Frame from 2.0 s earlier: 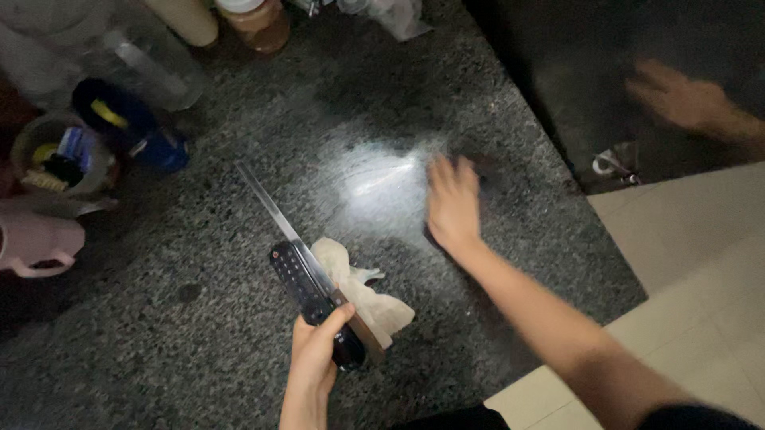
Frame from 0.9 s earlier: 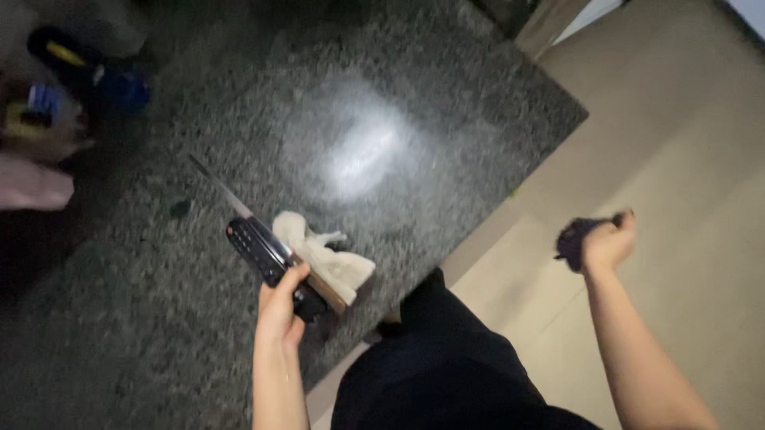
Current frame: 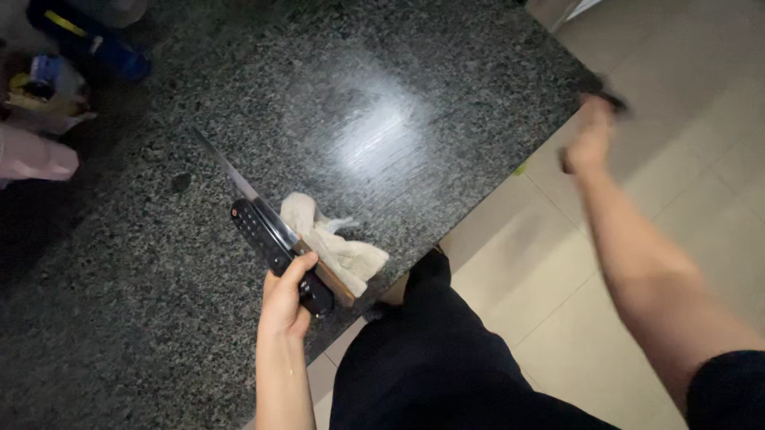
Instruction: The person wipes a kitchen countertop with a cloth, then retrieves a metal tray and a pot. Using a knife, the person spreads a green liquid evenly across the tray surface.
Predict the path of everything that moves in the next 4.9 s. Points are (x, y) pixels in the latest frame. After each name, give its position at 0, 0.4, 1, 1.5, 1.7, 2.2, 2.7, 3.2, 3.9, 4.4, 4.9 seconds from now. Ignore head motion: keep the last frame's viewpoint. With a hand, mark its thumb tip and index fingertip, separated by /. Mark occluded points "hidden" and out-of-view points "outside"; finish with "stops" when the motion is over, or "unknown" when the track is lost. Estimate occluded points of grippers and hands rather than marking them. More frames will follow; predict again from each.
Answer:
dark purple cloth: (595, 110) (414, 198) (571, 74) (454, 68) (362, 28) (390, 123) (318, 218) (389, 97) (528, 57) (409, 97) (269, 51)
beige cloth: (335, 245) (323, 240) (329, 221) (307, 228) (298, 235) (273, 254) (294, 256) (309, 259) (345, 251) (320, 238) (328, 208)
black remote control: (280, 257) (269, 261) (279, 243) (264, 261) (263, 275) (243, 301) (262, 300) (276, 301) (303, 280) (274, 265) (293, 212)
long knife with wooden handle: (273, 216) (256, 220) (267, 206) (247, 231) (241, 250) (213, 274) (236, 272) (247, 273) (285, 247) (254, 225) (281, 164)
left hand: (312, 256)/(304, 241) (300, 258)/(292, 239) (306, 237)/(300, 225) (283, 249)/(275, 235) (278, 258)/(267, 249) (262, 282)/(249, 273) (277, 280)/(269, 272) (295, 281)/(282, 273) (321, 270)/(313, 256) (297, 258)/(292, 238) (322, 215)/(315, 203)
right hand: (594, 119)/(597, 91) (403, 230)/(391, 201) (561, 61)/(559, 52) (419, 63)/(424, 31) (321, 20)/outside (364, 150)/(345, 132) (311, 241)/(280, 227) (352, 116)/(353, 90) (519, 66)/(515, 50) (395, 32)/(403, 41) (344, 168)/(344, 163)

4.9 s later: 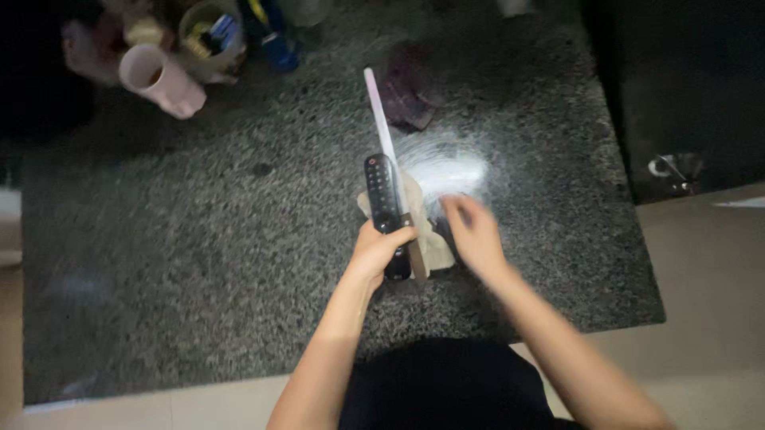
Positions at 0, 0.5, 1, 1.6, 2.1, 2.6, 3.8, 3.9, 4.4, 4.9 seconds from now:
beige cloth: (421, 227) (451, 180) (448, 175) (547, 171) (551, 99) (587, 135) (565, 213) (566, 208) (572, 195) (592, 214)
black remote control: (386, 215) (427, 175) (396, 102) (411, 82) (410, 84) (410, 84) (427, 77) (424, 79) (455, 112) (548, 98)
long knife with wooden handle: (396, 174) (439, 142) (405, 77) (424, 72) (426, 70) (426, 70) (444, 64) (440, 69) (472, 104) (565, 92)
left hand: (414, 229)/(411, 217) (447, 190)/(442, 182) (414, 121)/(406, 114) (428, 91)/(398, 74) (476, 157)/(477, 130) (472, 163)/(471, 136) (452, 93)/(420, 66) (447, 108)/(413, 79) (473, 126)/(448, 107) (566, 116)/(537, 104)
right hand: (448, 204)/(446, 201) (484, 235)/(483, 227) (453, 180)/(468, 152) (516, 182)/(528, 153) (520, 101)/(516, 80) (563, 142)/(561, 119) (539, 233)/(524, 212) (537, 223)/(526, 202) (541, 208)/(533, 187) (540, 221)/(540, 199)

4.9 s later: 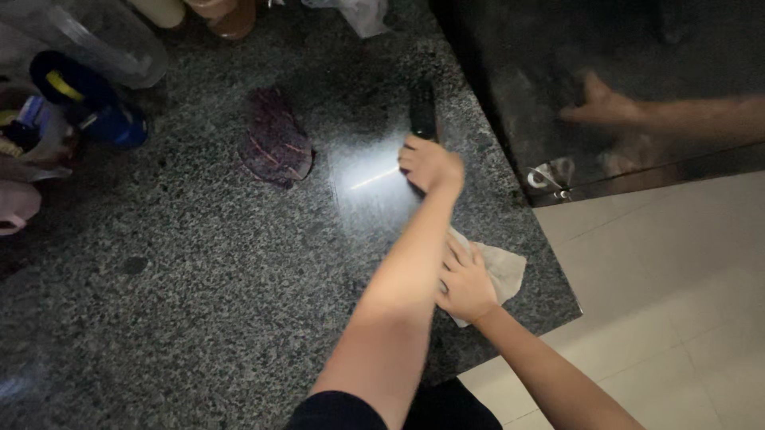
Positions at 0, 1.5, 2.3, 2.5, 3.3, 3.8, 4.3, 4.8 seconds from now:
dark purple cloth: (275, 139) (304, 155) (372, 142) (372, 142) (372, 142) (372, 142) (372, 142) hidden
beige cloth: (483, 272) (353, 288) (181, 237) (221, 302) (216, 242) (157, 380) outside outside
black remote control: (422, 129) (430, 145) (430, 145) (430, 145) (430, 145) (430, 145) hidden hidden
long knife with wooden handle: (435, 125) (409, 97) hidden hidden hidden hidden hidden hidden
left hand: (444, 151)/(409, 141) (284, 152)/(261, 135) (164, 358)/(124, 352) (125, 375)/(83, 368) (107, 389)/(54, 395) outside outside outside
right hand: (431, 289)/(427, 262) (317, 330)/(308, 320) (168, 270)/(150, 249) (210, 336)/(184, 322) (200, 265)/(182, 236) (159, 400)/(148, 374) outside outside/(225, 405)

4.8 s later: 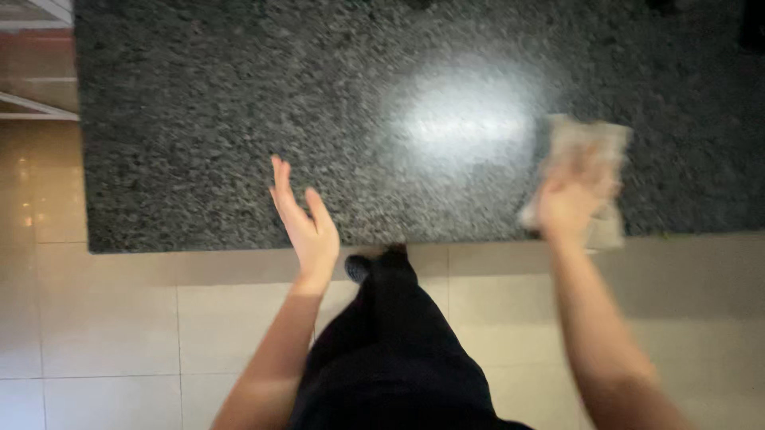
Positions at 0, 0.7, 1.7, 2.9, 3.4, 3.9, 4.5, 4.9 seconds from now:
beige cloth: (581, 182) (373, 171) (223, 150) outside (180, 118) (387, 118) (501, 202) (670, 138)
left hand: (314, 191)/(288, 165) (334, 201)/(313, 178) (250, 168)/(218, 138) (153, 124)/(115, 95) (140, 127)/(83, 93) (182, 179)/(140, 155) (358, 186)/(357, 162) (546, 141)/(555, 122)
right hand: (548, 168)/(569, 140) (365, 193)/(351, 178) (242, 158)/(236, 125) outside (185, 140)/(157, 92) (366, 122)/(395, 89) (489, 201)/(498, 170) (713, 97)/(724, 94)

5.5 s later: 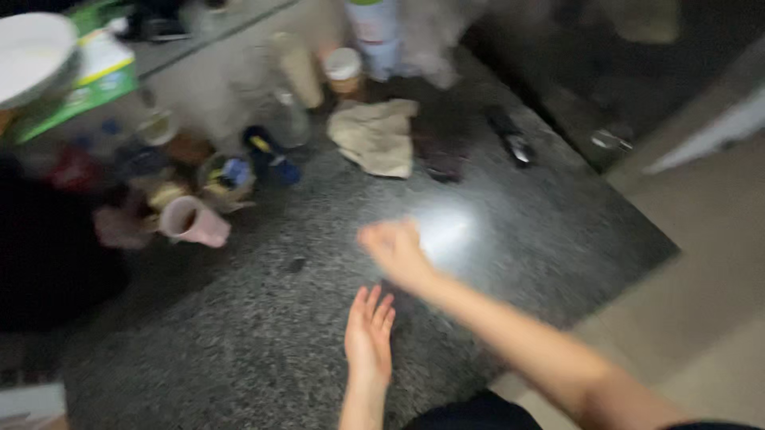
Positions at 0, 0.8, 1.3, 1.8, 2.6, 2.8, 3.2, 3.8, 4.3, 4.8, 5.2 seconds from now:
metal tray of green liquid: hidden outside outside outside outside outside outside outside (605, 382) outside outside
small two-handled steel pot: hidden outside outside outside outside outside outside outside outside (528, 266) (435, 296)
left hand: (360, 302)/(366, 287) outside outside outside outside outside outside (750, 184)/(745, 182) outside outside outside
right hand: (364, 234)/(365, 227) outside outside outside outside outside outside outside outside (593, 276)/(588, 281) (489, 295)/(484, 297)

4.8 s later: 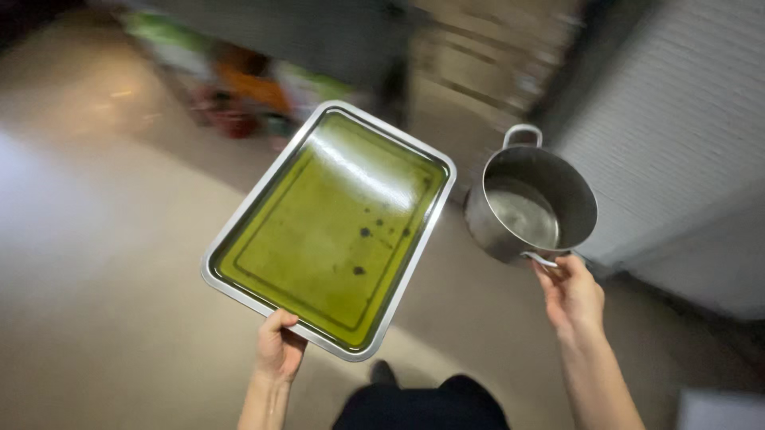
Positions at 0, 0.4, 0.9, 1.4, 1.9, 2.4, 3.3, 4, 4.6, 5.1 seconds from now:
long knife with wooden handle: hidden hidden hidden hidden hidden hidden (708, 234) (760, 253) (501, 281) (436, 295)
metal tray of green liquid: (330, 229) (272, 231) (233, 200) (240, 156) (252, 154) (288, 125) (288, 125) (288, 125) (288, 125) (308, 143)
small two-handled steel pot: (533, 203) (453, 159) (379, 120) (360, 167) (382, 171) (428, 166) stops
left hand: (295, 313)/(296, 298) (264, 317)/(263, 295) (209, 273)/(215, 252) (176, 205)/(190, 193) (189, 202)/(204, 188) (202, 194)/(218, 181) (450, 243)/(466, 234) (477, 279)/(490, 275) (308, 242)/(320, 237) (247, 213)/(225, 203)
right hand: (563, 255)/(555, 255) (486, 193)/(481, 194) (403, 153)/(401, 153) (356, 217)/(357, 213) (358, 219)/(364, 210) (372, 244)/(377, 238) (659, 265)/(660, 267) (726, 293)/(740, 303) (582, 292)/(605, 292) (445, 273)/(447, 276)

